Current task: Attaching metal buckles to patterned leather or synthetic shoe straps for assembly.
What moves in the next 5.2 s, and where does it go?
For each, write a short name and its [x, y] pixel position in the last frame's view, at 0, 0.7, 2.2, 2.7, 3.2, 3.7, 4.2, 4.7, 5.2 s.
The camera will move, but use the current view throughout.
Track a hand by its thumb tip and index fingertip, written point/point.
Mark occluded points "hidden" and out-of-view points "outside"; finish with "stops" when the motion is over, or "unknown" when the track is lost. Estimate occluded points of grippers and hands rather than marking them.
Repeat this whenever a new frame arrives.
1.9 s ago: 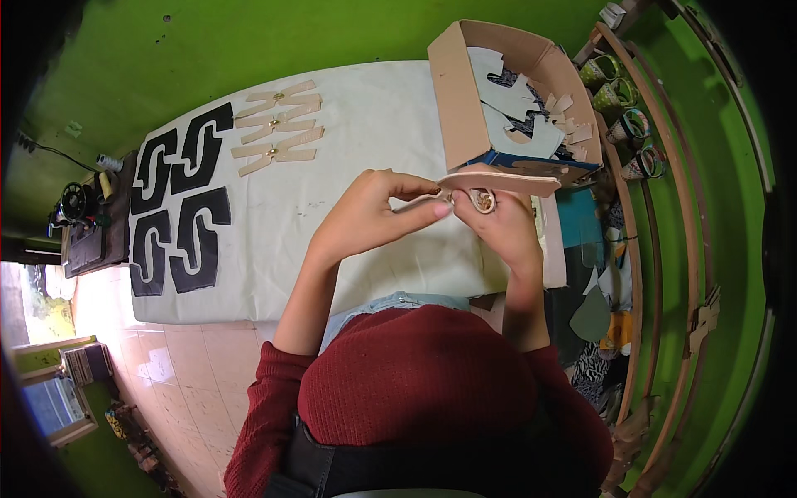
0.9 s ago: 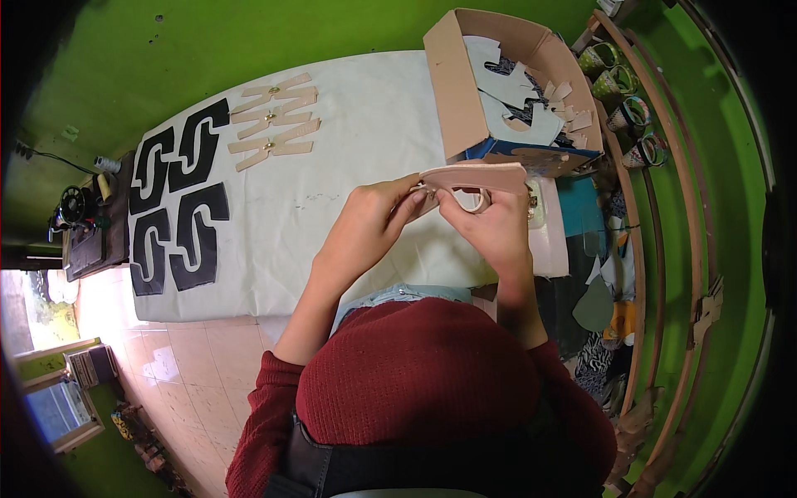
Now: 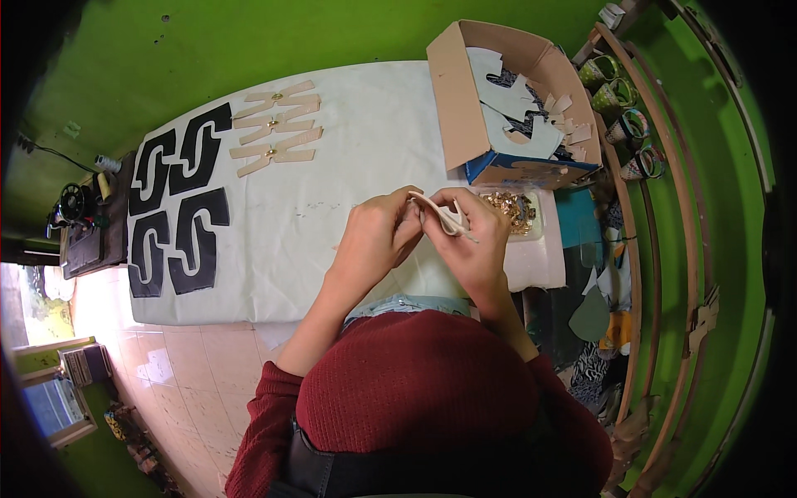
beige H-shaped strap with gold buckle: [423, 204] [413, 196] [405, 217] [409, 220] [410, 219] [409, 223] [393, 217] [375, 217] [373, 208]
left hand: [416, 215]/[417, 204] [402, 199]/[400, 173] [391, 222]/[392, 211] [395, 227]/[393, 216] [401, 229]/[395, 218] [399, 229]/[404, 220] [384, 217]/[381, 204] [317, 200]/[350, 193] [355, 228]/[354, 223]
right hand: [426, 216]/[437, 202] [423, 192]/[421, 184] [410, 219]/[408, 201] [414, 223]/[414, 206] [414, 227]/[415, 203] [415, 230]/[413, 208] [439, 192]/[454, 159] [380, 212]/[374, 210] [388, 194]/[379, 193]

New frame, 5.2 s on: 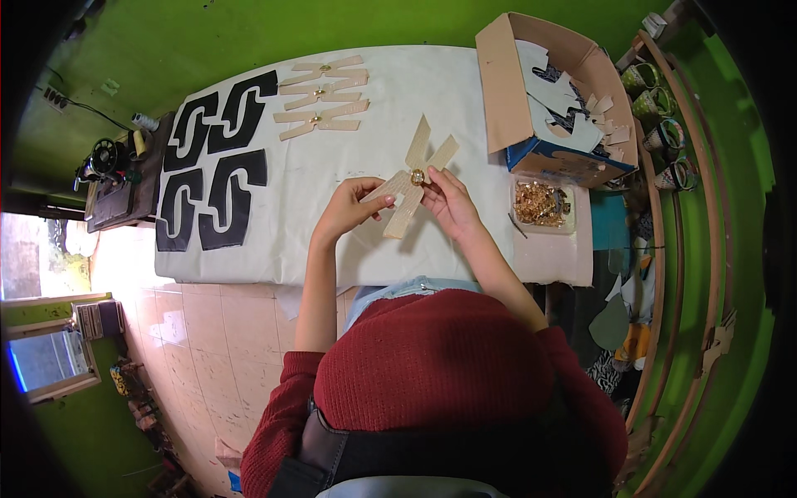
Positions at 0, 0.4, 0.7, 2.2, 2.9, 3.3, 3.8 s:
beige H-shaped strap with gold buckle: [416, 178] [394, 173] [355, 166] [320, 153] stops
left hand: [395, 198]/[394, 194] [357, 189]/[353, 188] [308, 156]/[306, 163] [296, 184]/[295, 171] [328, 163]/[299, 153] [324, 157]/[298, 149] [322, 154]/[294, 146]
right hand: [430, 169]/[421, 168] [436, 159]/[431, 159] [399, 168]/[398, 155] [357, 178]/[353, 169] [347, 184]/[352, 151] [355, 184]/[354, 152] [402, 199]/[403, 181]

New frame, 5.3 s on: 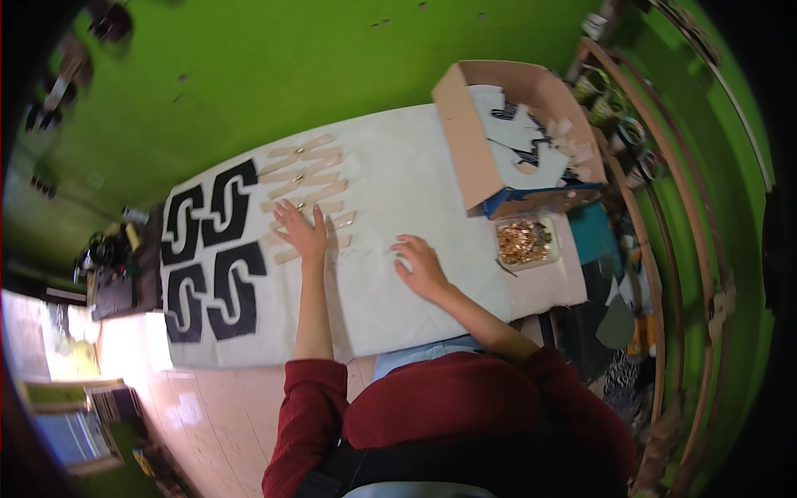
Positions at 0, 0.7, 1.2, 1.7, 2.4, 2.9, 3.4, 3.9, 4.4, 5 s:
beige H-shaped patterned strap: hidden hidden [547, 165] [547, 165] [535, 171] [542, 169] [561, 135] [508, 213] [432, 266] [432, 267]
black and white shoe upper cutouts: [528, 167] [540, 175] [530, 158] [525, 109] [511, 115] stops
left hand: [318, 207]/[283, 200] [520, 152]/[524, 146] [544, 195]/[529, 168] [518, 119]/[522, 105] [520, 186]/[519, 178] [514, 180]/[516, 173] [534, 141]/[520, 132] [469, 213]/[460, 208] [412, 270]/[400, 258] [478, 267]/[480, 255]
right hand: [397, 264]/[397, 250] [564, 179]/[550, 167] [548, 152]/[540, 149] [535, 95]/[532, 85] [557, 144]/[549, 139] [530, 178]/[538, 170] [568, 139]/[564, 133] [528, 197]/[526, 188] [465, 261]/[466, 247] [562, 255]/[561, 248]

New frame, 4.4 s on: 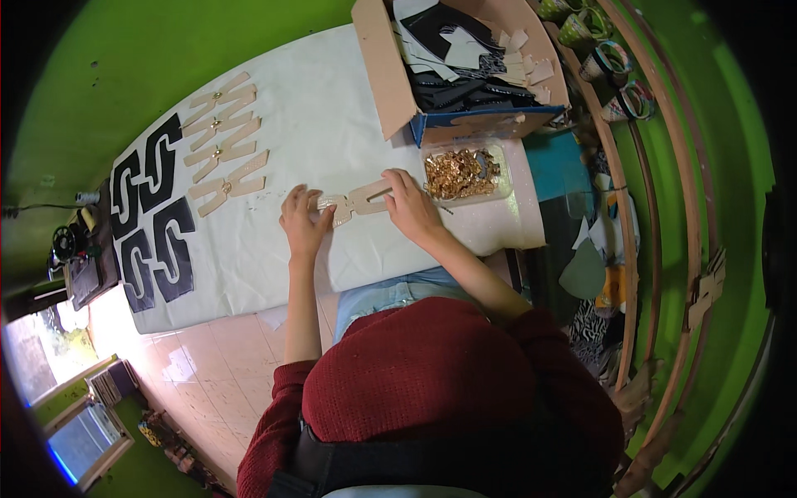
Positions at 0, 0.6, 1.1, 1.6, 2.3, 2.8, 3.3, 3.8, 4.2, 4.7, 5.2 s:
small gold metal buckle: hidden hidden hidden hidden hidden [494, 169] [443, 177] [361, 203] [344, 220] [353, 215] [363, 209]
left hand: [333, 207]/[319, 196] [401, 202]/[402, 189] [457, 198]/[466, 183] [454, 187]/[464, 170] [456, 192]/[459, 180] [470, 182]/[472, 169] [441, 183]/[441, 170] [361, 211]/[361, 197] [341, 228]/[338, 216] [351, 227]/[346, 210] [354, 216]/[348, 190]
right hand: [389, 195]/[387, 178] [513, 187]/[511, 179] [498, 186]/[495, 182] [493, 184]/[489, 174] [491, 175]/[492, 165] [502, 176]/[504, 170] [452, 184]/[452, 168] [373, 211]/[367, 197] [351, 222]/[345, 210] [359, 220]/[355, 209] [370, 210]/[367, 202]

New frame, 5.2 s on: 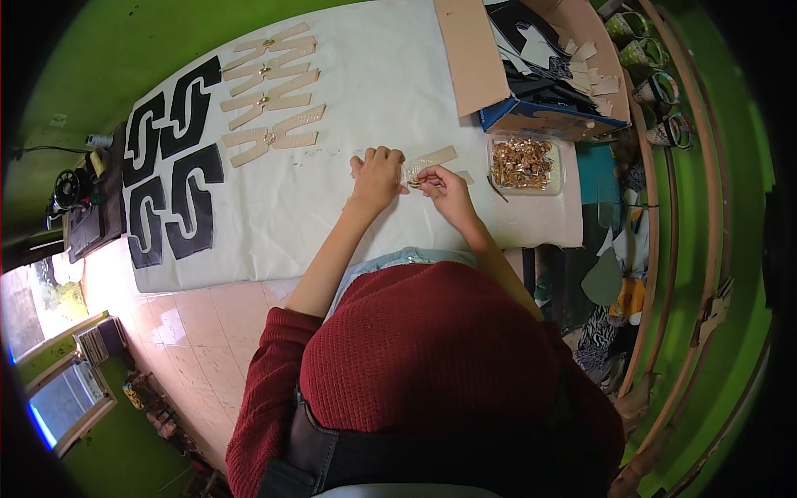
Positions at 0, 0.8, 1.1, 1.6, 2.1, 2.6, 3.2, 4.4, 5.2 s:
beige H-shaped patterned strap: [406, 174] [407, 174] [407, 176] [405, 176] [406, 178] [405, 176] [403, 177] [403, 177] [412, 136]
small gold metal buckle: [415, 183] [407, 181] [407, 182] [407, 183] [408, 185] [405, 181] [404, 179] [401, 180] [410, 143]
left hand: [404, 189]/[402, 161] [409, 193]/[402, 170] [411, 191]/[405, 171] [409, 188]/[402, 173] [407, 189]/[397, 177] [407, 190]/[397, 176] [408, 186]/[398, 172] [396, 191]/[398, 178] [391, 139]/[396, 136]
right hand: [422, 185]/[419, 177] [413, 179]/[413, 173] [415, 182]/[415, 176] [416, 183]/[418, 175] [411, 185]/[412, 180] [408, 182]/[410, 177] [410, 178]/[412, 171] [410, 177]/[419, 150] [430, 140]/[431, 141]

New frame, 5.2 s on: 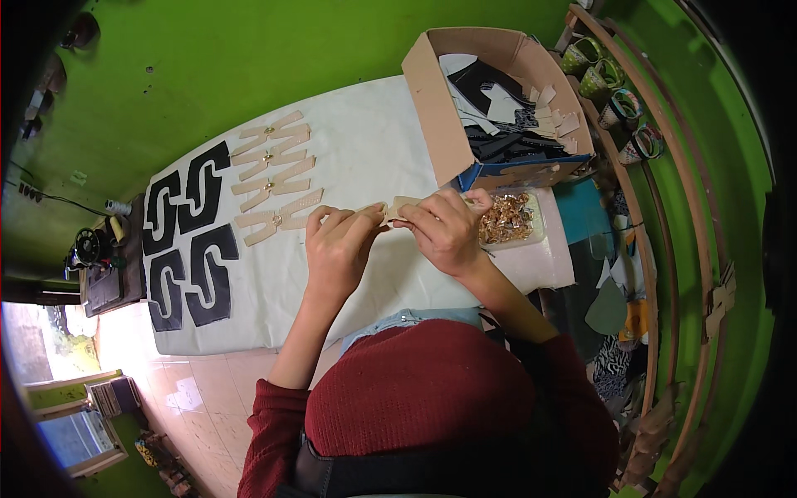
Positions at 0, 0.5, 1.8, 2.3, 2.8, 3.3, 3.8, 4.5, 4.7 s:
beige H-shaped patterned strap: [389, 215] [379, 215] [385, 202] [389, 208] [400, 222] [396, 233] [391, 231] [399, 243] [398, 245]
small gold metal buckle: [389, 222] [378, 218] [386, 205] [389, 209] [400, 224] [395, 234] hidden hidden hidden
left hand: [372, 220]/[375, 217] [360, 216]/[354, 233] [382, 212]/[383, 192] [385, 215]/[386, 203] [390, 228]/[381, 203] [389, 244]/[387, 214] [382, 236]/[380, 216] [391, 253]/[372, 206] [392, 254]/[370, 211]
right hand: [405, 217]/[406, 217] [405, 239]/[406, 227] [395, 207]/[388, 203] [401, 217]/[416, 169] [397, 210]/[395, 180] [394, 219]/[402, 195] [391, 228]/[401, 196] [399, 234]/[404, 213] [401, 237]/[407, 214]

